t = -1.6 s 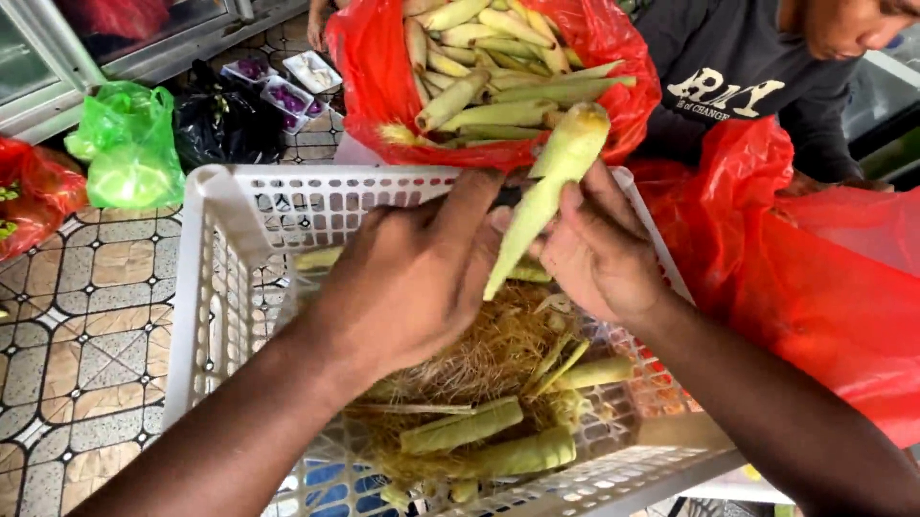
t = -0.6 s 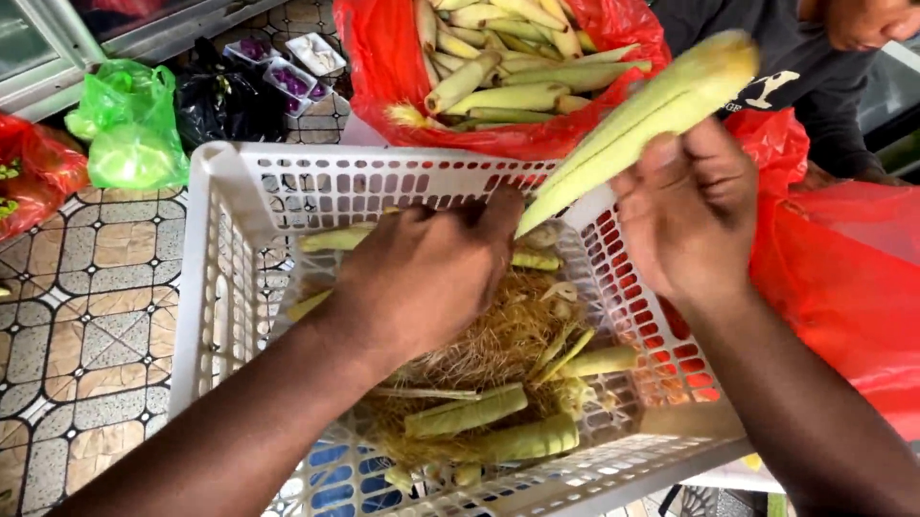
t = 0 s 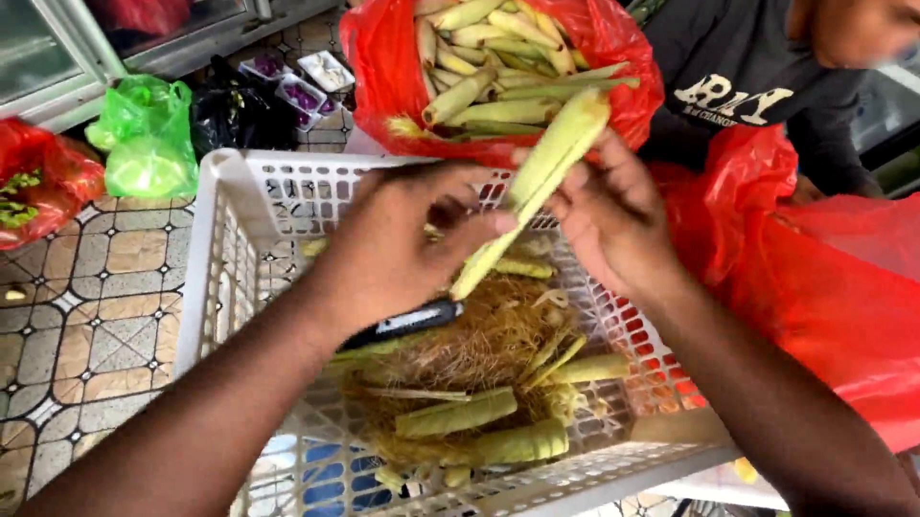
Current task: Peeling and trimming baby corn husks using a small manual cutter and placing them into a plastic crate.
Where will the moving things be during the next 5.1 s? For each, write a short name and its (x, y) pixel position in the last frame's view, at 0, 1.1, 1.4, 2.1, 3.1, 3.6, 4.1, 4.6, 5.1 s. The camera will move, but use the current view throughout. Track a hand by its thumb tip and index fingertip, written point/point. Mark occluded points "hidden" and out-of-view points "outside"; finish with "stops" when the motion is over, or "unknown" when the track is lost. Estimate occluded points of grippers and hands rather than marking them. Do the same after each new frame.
large baby corn ear: (539, 184) (504, 225) (537, 212) (717, 109) outside hidden hidden hidden hidden
large green corn husk: hidden (450, 179) (413, 237) stops
left hand: (504, 226)/(514, 176) (409, 189)/(430, 195) (436, 181)/(462, 74) (436, 263)/(460, 215) unknown
right hand: (573, 180)/(558, 125) (570, 229)/(568, 166) (575, 207)/(578, 138) (782, 95)/(810, 22) outside (853, 371)/(873, 370) (735, 74)/(744, 4) (477, 31)/(497, 58) (477, 74)/(513, 56)

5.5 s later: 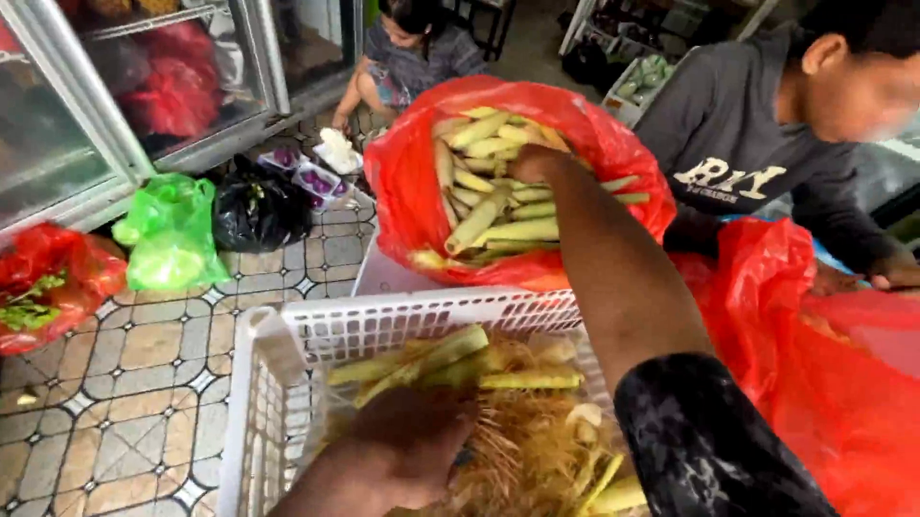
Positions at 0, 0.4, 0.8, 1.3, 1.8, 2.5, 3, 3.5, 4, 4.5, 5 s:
small baby corn ear: hidden hidden (516, 150) (712, 136) (522, 246) (565, 301) (554, 282) (692, 338) (630, 371) (626, 389) (624, 394)
black utility cutter: (430, 463) (430, 463) (430, 463) (430, 463) (430, 463) (430, 463) (430, 463) (458, 448) (502, 431) (552, 364) (598, 384)
left hand: (425, 468)/(450, 445) (422, 468)/(453, 438) (437, 477)/(450, 435) (439, 484)/(438, 434) (498, 316)/(469, 241) (512, 352)/(514, 317) (500, 338)/(506, 313) (428, 458)/(449, 428) (464, 450)/(491, 436) (526, 415)/(548, 370) (561, 399)/(562, 382)
right hand: (507, 166)/(520, 174) (522, 163)/(527, 164) (555, 141)/(539, 129) (734, 137)/(745, 91) (569, 249)/(573, 225) (607, 305)/(610, 266) (595, 283)/(589, 217) (693, 323)/(666, 250) (639, 332)/(621, 304) (619, 369)/(606, 350) (599, 397)/(633, 379)

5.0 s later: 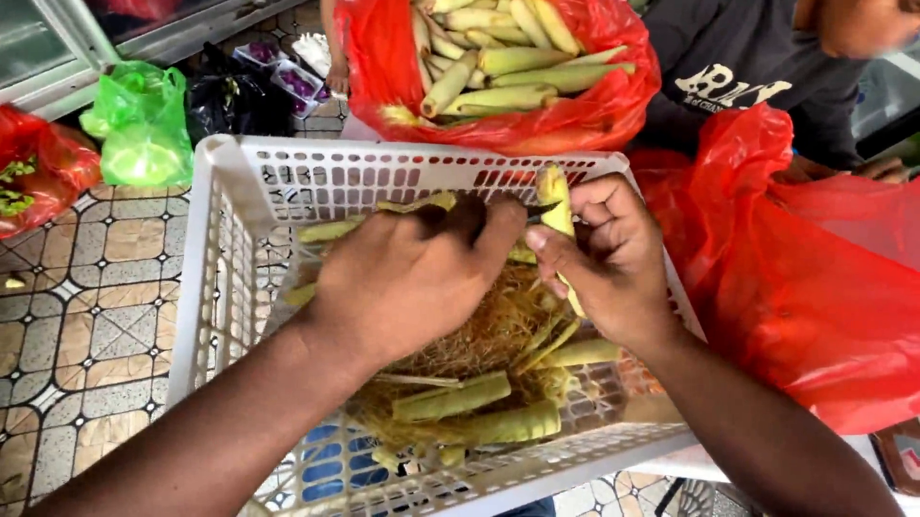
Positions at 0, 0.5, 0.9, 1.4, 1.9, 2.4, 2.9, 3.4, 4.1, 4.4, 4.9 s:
small baby corn ear: (559, 234) (565, 247) (566, 249) (562, 250) (559, 246) (555, 244) (558, 221) (558, 222) (552, 221) (555, 216) (578, 206)
black utility cutter: (529, 211) (536, 220) (534, 223) (445, 228) (446, 221) (440, 200) (517, 216) (513, 218) (511, 219) (516, 230) (522, 244)
left hand: (493, 227)/(495, 210) (511, 224)/(489, 231) (478, 224)/(486, 234) (486, 229)/(495, 232) (486, 223)/(491, 228) (469, 210)/(488, 216) (501, 255)/(512, 229) (517, 249)/(509, 234) (519, 250)/(511, 235) (513, 265)/(511, 246) (517, 282)/(520, 254)
right hand: (534, 237)/(570, 221) (559, 238)/(554, 234) (551, 244)/(576, 229) (535, 259)/(556, 245) (537, 249)/(558, 248) (567, 223)/(549, 217) (572, 218)/(564, 203) (572, 218)/(562, 195) (567, 222)/(555, 194) (566, 220)/(560, 193) (593, 212)/(586, 186)

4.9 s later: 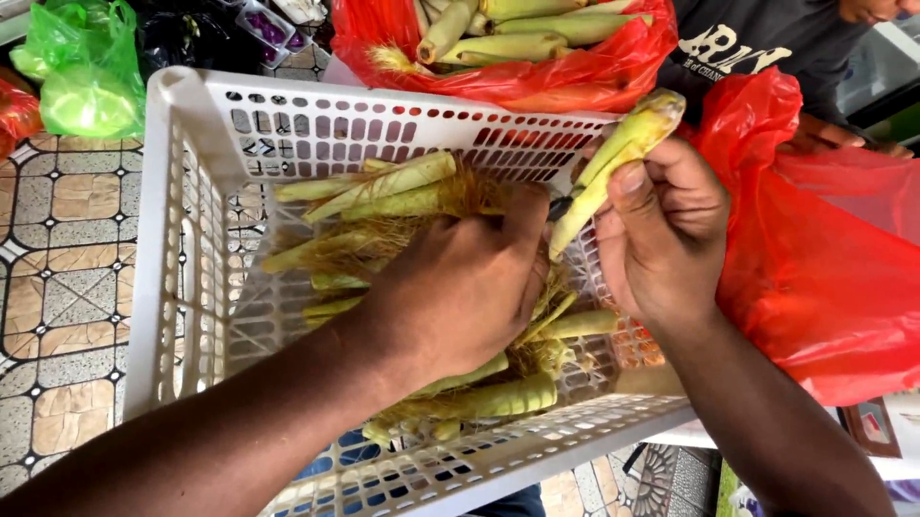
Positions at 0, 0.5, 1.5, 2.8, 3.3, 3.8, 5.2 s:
small baby corn ear: (609, 168) (612, 170) (585, 169) (502, 234) (459, 210) (533, 216) (669, 143)
black utility cutter: (555, 208) (544, 208) (372, 340) stops
small green corn husk: hidden hidden hidden (534, 224) (517, 279) stops
left hand: (537, 251)/(541, 220) (523, 251)/(528, 228) (528, 231)/(534, 219) (528, 196)/(523, 182) (472, 161)/(489, 78) (552, 265)/(560, 152) (417, 278)/(463, 167)
right hand: (628, 174)/(620, 145) (608, 178)/(617, 143) (598, 196)/(588, 133) (513, 232)/(506, 216) (539, 230)/(530, 147) (546, 248)/(554, 204) (684, 172)/(711, 131)

